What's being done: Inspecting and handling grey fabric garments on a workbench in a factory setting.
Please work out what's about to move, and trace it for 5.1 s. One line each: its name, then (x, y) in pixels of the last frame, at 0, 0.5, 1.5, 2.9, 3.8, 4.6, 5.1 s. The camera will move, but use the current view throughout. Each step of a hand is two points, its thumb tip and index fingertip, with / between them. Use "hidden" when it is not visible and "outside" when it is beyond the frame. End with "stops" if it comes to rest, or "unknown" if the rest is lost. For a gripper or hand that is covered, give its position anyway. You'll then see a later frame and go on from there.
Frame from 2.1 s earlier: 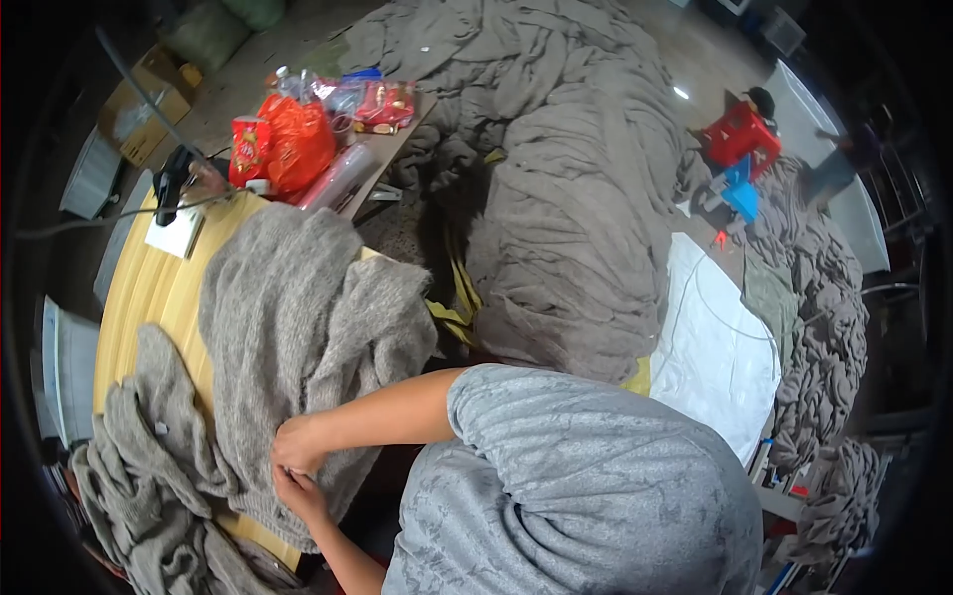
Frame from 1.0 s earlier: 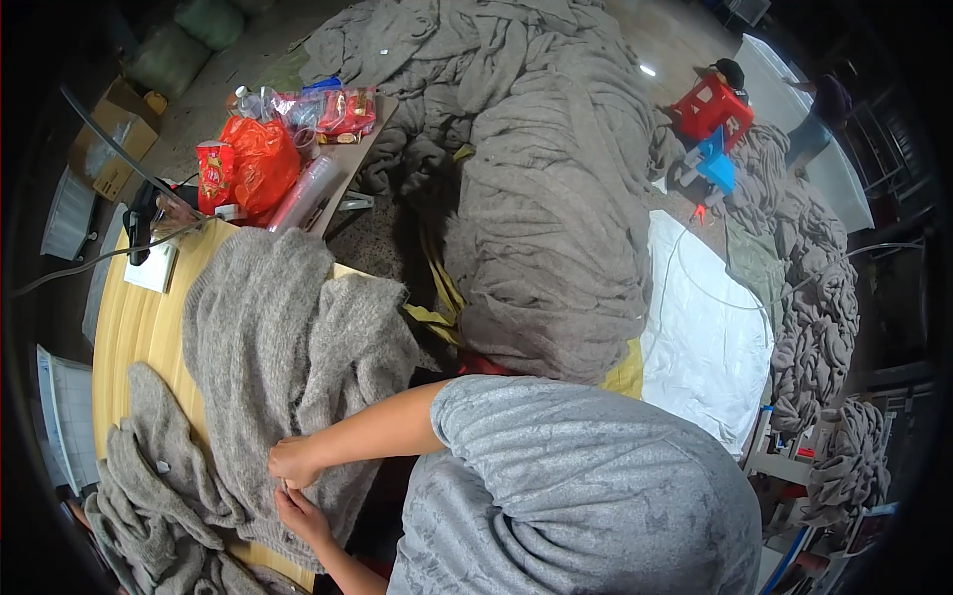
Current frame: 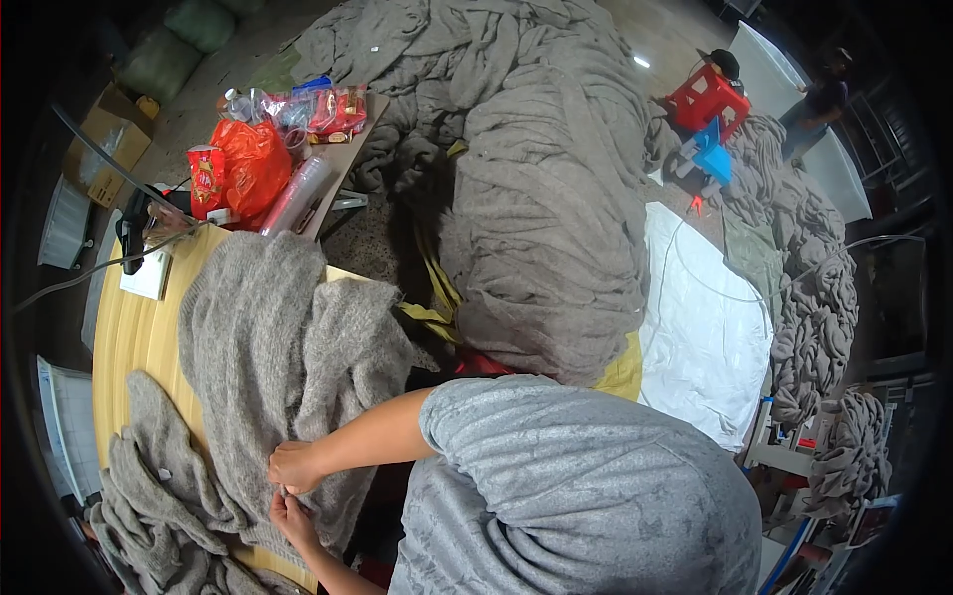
grey knit cardigan: (289, 367) (288, 368) (274, 393) (267, 412) (269, 419) (267, 414) (266, 398)
left hand: (286, 494)/(291, 495) (289, 496)/(292, 485) (290, 488)/(296, 485) (291, 483)/(294, 481) (292, 480)/(294, 484) (291, 484)/(284, 478) (286, 458)/(284, 457)
right hand: (294, 485)/(291, 482) (297, 486)/(292, 478) (291, 477)/(288, 473) (285, 471)/(284, 468) (290, 476)/(289, 474) (303, 429)/(298, 420) (298, 457)/(292, 444)

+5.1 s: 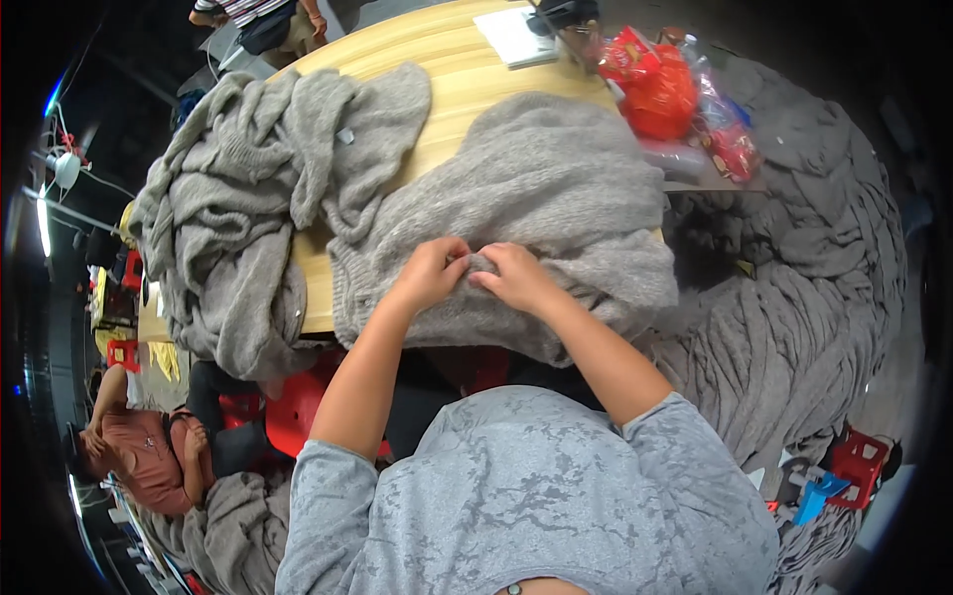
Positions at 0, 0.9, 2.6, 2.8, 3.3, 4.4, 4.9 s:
grey knit cardigan: (521, 220) (510, 225) (517, 215) (516, 215) (516, 214) (502, 220) (489, 231)
left hand: (469, 262)/(466, 259) (476, 281)/(475, 278) (468, 270)/(467, 266) (470, 269)/(470, 268) (469, 269)/(469, 267) (462, 282)/(467, 290) (470, 270)/(470, 280)

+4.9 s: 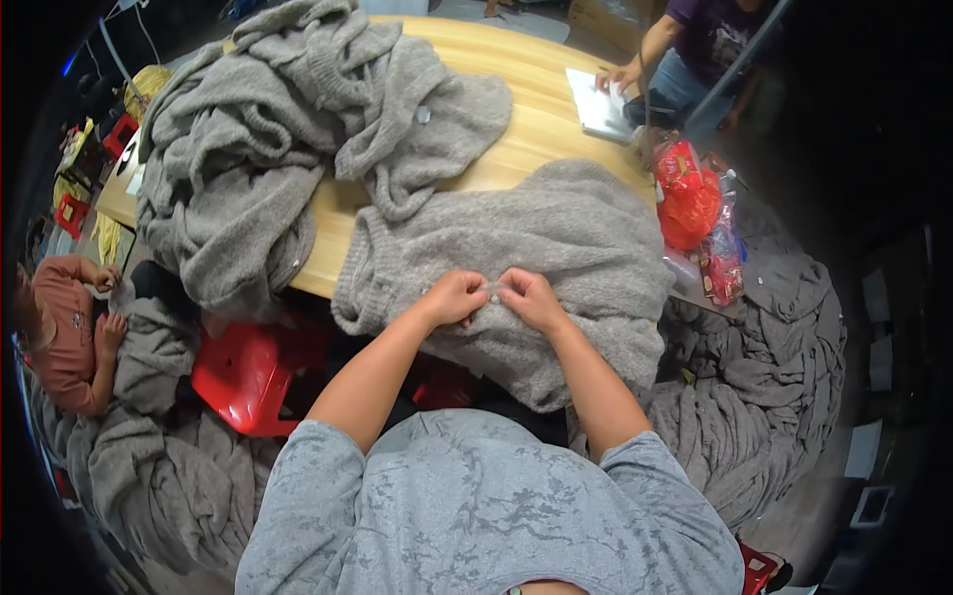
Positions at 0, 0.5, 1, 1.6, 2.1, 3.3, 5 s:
grey knit cardigan: (521, 268) (513, 277) (499, 308) (617, 274) (903, 324) hidden hidden
grey knit cardigan: (380, 101) (380, 101) (380, 101) (380, 101) (380, 101) (354, 97) (687, 271)
left hand: (490, 295)/(485, 303) (465, 284)/(461, 273) (331, 366)/(337, 332) (272, 265)/(277, 270) (340, 241)/(341, 244) (323, 104)/(317, 104) (686, 38)/(689, 48)
right hand: (498, 292)/(501, 291) (508, 276)/(509, 280) (462, 335)/(459, 276) (763, 249)/(761, 248) (744, 468)/(738, 470) (596, 436)/(600, 429) unknown

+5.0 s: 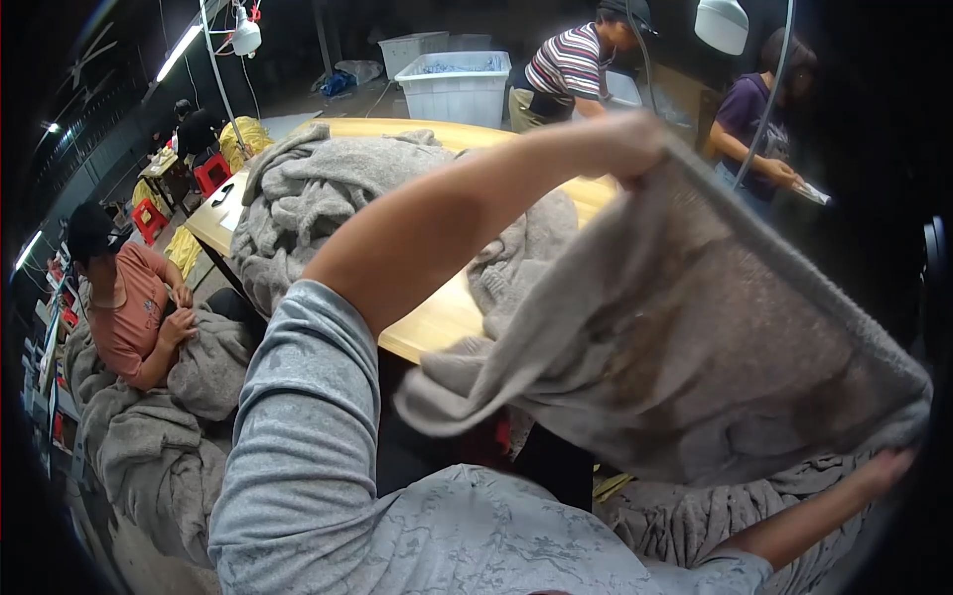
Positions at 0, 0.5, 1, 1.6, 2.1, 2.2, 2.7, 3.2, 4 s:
grey knit cardigan: (692, 342) (627, 227) (566, 348) (533, 361) (552, 345) (555, 347) (565, 346) (567, 346) (578, 342)
left hand: (662, 154)/(668, 160) (536, 131)/(521, 89) (430, 338)/(435, 309) (370, 301)/(378, 299) (480, 272)/(497, 257) (478, 267)/(492, 258) (446, 320)/(444, 313) (436, 334)/(424, 325) (429, 327)/(429, 324)

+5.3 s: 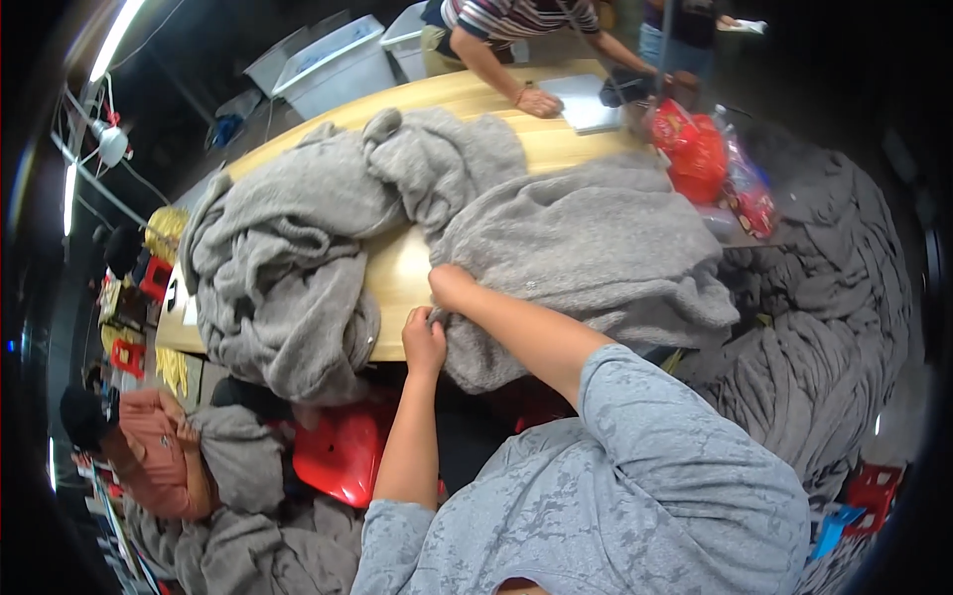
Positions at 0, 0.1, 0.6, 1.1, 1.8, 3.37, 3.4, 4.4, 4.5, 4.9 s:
left hand: (436, 322)/(433, 314) (435, 321)/(433, 312) (435, 317)/(429, 307) (435, 312)/(433, 311) (431, 315)/(430, 315) (436, 311)/(429, 300) (435, 311)/(428, 300) (462, 328)/(457, 310) (462, 336)/(456, 318) (463, 330)/(459, 328)
right hand: (439, 295)/(441, 289) (437, 298)/(441, 289) (432, 302)/(442, 304) (440, 309)/(444, 305) (436, 306)/(439, 303) (444, 314)/(440, 306) (444, 314)/(440, 306) (518, 305)/(511, 282) (529, 293)/(521, 268) (482, 330)/(477, 315)

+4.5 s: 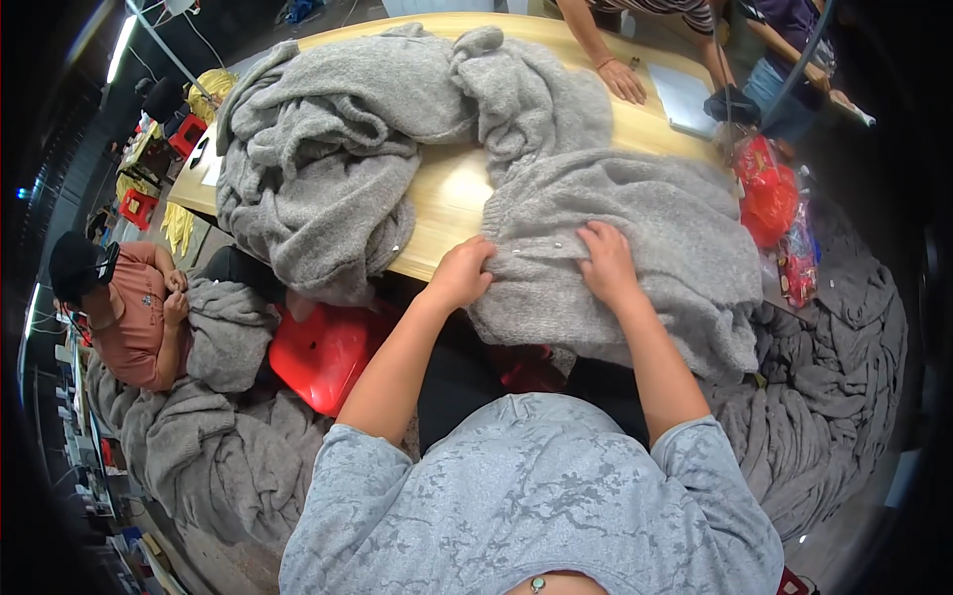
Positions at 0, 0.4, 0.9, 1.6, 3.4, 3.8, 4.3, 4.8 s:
left hand: (493, 277)/(494, 256) (499, 271)/(494, 267) (507, 260)/(504, 267) (509, 290)/(520, 283) (507, 262)/(508, 267) (505, 265)/(511, 267) (508, 262)/(513, 268) (504, 258)/(503, 258)
right hand: (576, 259)/(577, 231) (518, 279)/(518, 261) (520, 273)/(518, 258) (524, 259)/(525, 258) (519, 255)/(517, 252) (519, 256)/(520, 252) (520, 262)/(522, 256) (538, 274)/(547, 268)

